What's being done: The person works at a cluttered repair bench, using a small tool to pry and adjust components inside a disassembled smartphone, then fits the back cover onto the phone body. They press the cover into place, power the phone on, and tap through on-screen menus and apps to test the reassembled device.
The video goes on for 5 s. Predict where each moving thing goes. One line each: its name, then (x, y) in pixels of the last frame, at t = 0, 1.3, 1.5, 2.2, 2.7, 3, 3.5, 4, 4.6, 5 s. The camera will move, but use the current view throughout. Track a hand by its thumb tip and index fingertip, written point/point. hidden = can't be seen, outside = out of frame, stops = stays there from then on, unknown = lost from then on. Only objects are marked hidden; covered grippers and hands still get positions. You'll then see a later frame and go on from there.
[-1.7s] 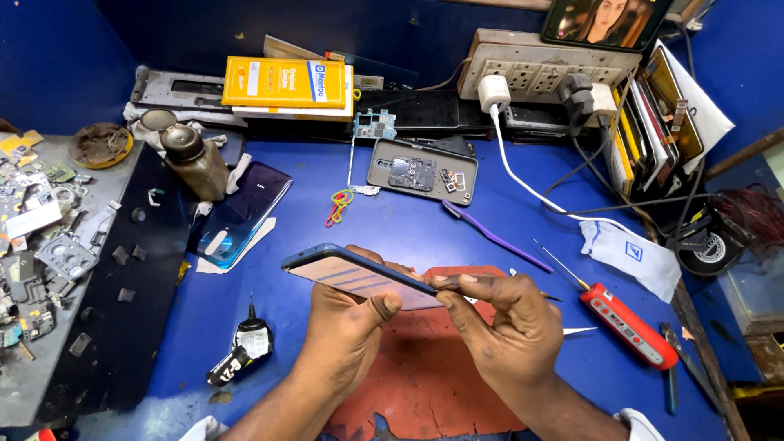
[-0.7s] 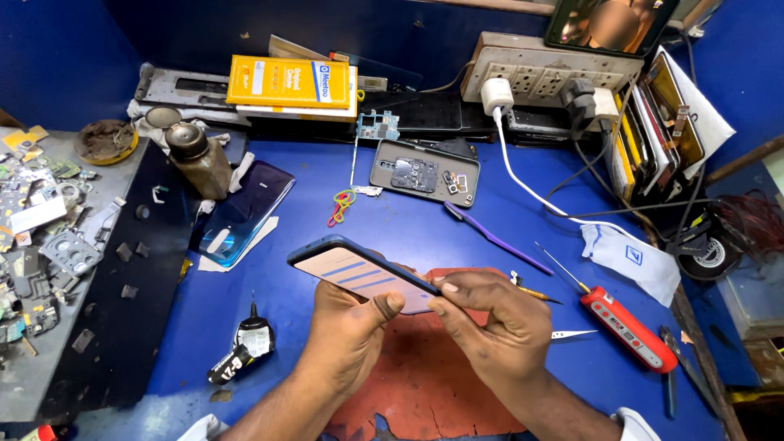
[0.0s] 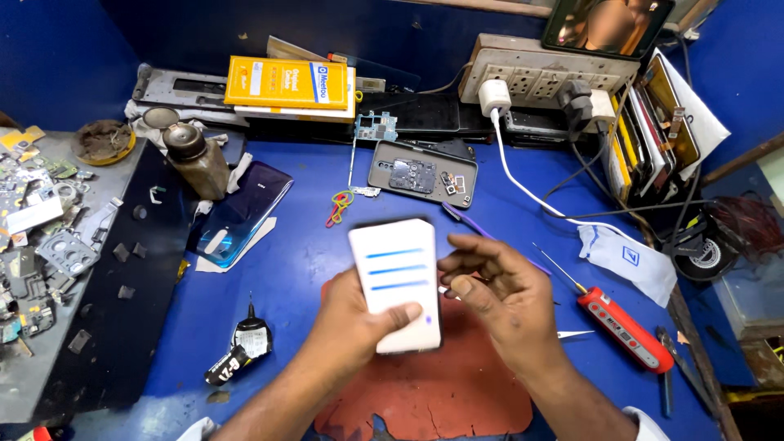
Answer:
left hand: (417, 310)/(418, 274) (327, 240)/(378, 206) (324, 240)/(375, 205) (325, 240)/(376, 206) (330, 244)/(381, 210) (329, 241)/(381, 212) (324, 243)/(378, 209) (331, 246)/(384, 214) (379, 307)/(382, 218) (365, 298)/(372, 210)
right hand: (458, 284)/(454, 246) (402, 318)/(395, 283) (403, 315)/(394, 284) (402, 330)/(393, 285) (403, 316)/(393, 287) (415, 299)/(395, 286) (396, 350)/(393, 275) (427, 285)/(394, 285) (432, 290)/(395, 282) (402, 350)/(394, 276)

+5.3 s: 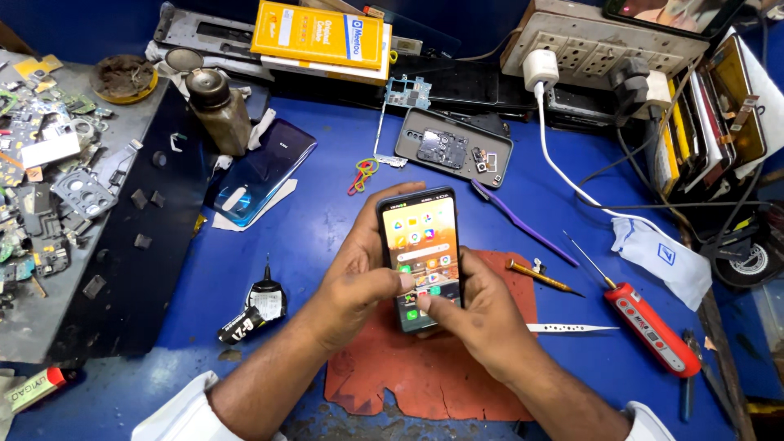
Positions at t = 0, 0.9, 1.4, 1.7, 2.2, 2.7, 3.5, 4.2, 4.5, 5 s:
left hand: (400, 284)/(418, 187) (400, 282)/(414, 188) (400, 282)/(411, 185) (391, 277)/(406, 182) (404, 287)/(419, 193) (409, 282)/(419, 195) (409, 288)/(422, 201) (407, 285)/(416, 195) (412, 270)/(408, 202) (412, 267)/(410, 212)
right hand: (422, 297)/(421, 258) (455, 268)/(422, 258) (433, 306)/(418, 257) (418, 323)/(421, 248) (448, 265)/(424, 262) (455, 268)/(424, 257) (433, 282)/(426, 260) (454, 266)/(424, 256) (452, 275)/(418, 259) (451, 274)/(417, 259)

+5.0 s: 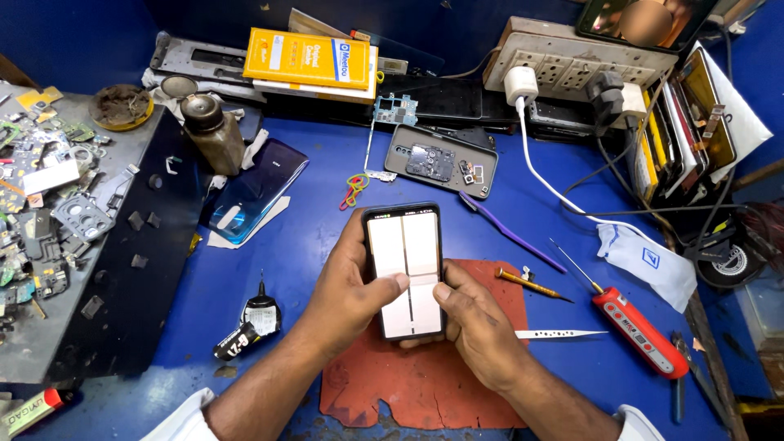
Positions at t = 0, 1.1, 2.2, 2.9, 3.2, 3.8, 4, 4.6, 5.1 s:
left hand: (402, 278)/(399, 224) (388, 267)/(396, 214) (386, 252)/(402, 217) (382, 243)/(408, 219) (379, 241)/(406, 220) (378, 242)/(397, 234) (379, 244)/(398, 231) (377, 251)/(396, 229) (378, 252)/(395, 232)
right hand: (441, 284)/(407, 270) (416, 326)/(411, 265) (419, 316)/(411, 265) (421, 296)/(417, 268) stops

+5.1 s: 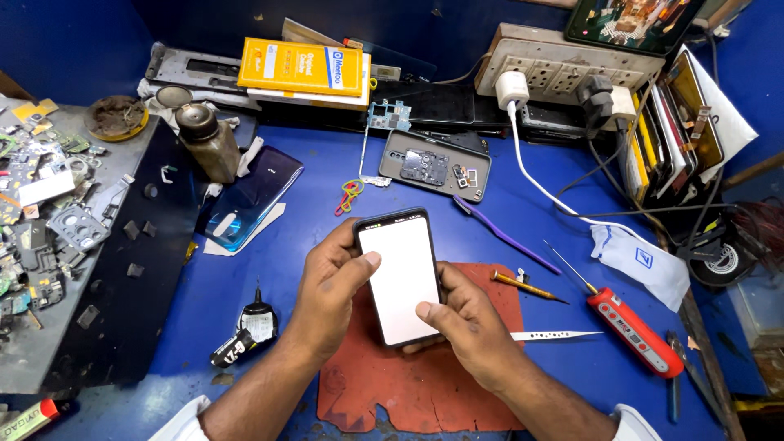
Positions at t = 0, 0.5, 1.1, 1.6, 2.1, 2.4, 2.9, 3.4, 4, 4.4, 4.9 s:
left hand: (374, 256)/(391, 237) (375, 257)/(393, 236) (375, 259)/(393, 239) (375, 257)/(393, 239) (375, 258)/(393, 239) (376, 258)/(394, 238) (365, 238)/(397, 231) (369, 239)/(401, 231) (374, 242)/(400, 217) (376, 244)/(400, 216) (394, 267)/(398, 229)
right hand: (422, 303)/(406, 278) (423, 303)/(408, 277) (423, 304)/(408, 278) (422, 303)/(407, 277) (423, 302)/(407, 278) (422, 303)/(407, 277) (431, 290)/(409, 274) (423, 309)/(409, 274) (426, 302)/(409, 269) (421, 304)/(409, 272) (422, 310)/(408, 272)

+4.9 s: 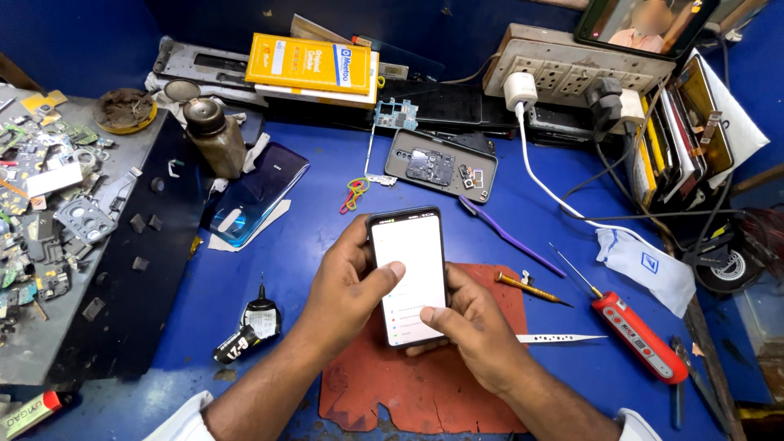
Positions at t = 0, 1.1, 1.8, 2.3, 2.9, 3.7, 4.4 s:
right hand: (426, 310)/(412, 271) (425, 309)/(411, 275) (424, 311)/(410, 280) (424, 310)/(411, 277) (424, 312)/(411, 280) (426, 310)/(410, 277) (421, 294)/(424, 271)

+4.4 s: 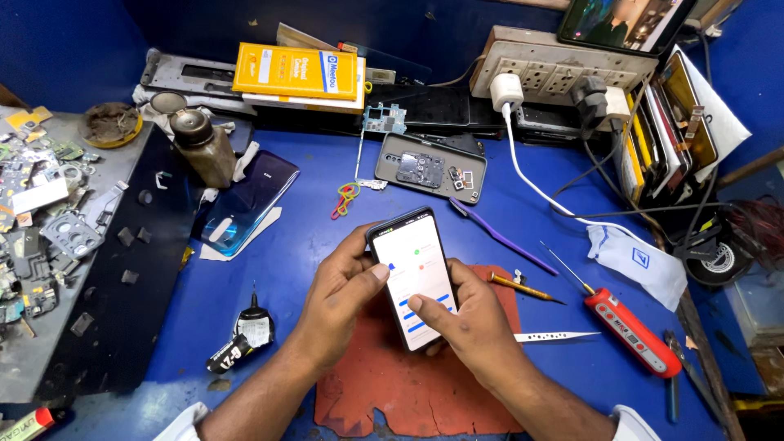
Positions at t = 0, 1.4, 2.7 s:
right hand: (413, 297)/(416, 274) (447, 279)/(409, 271) (438, 284)/(410, 274)

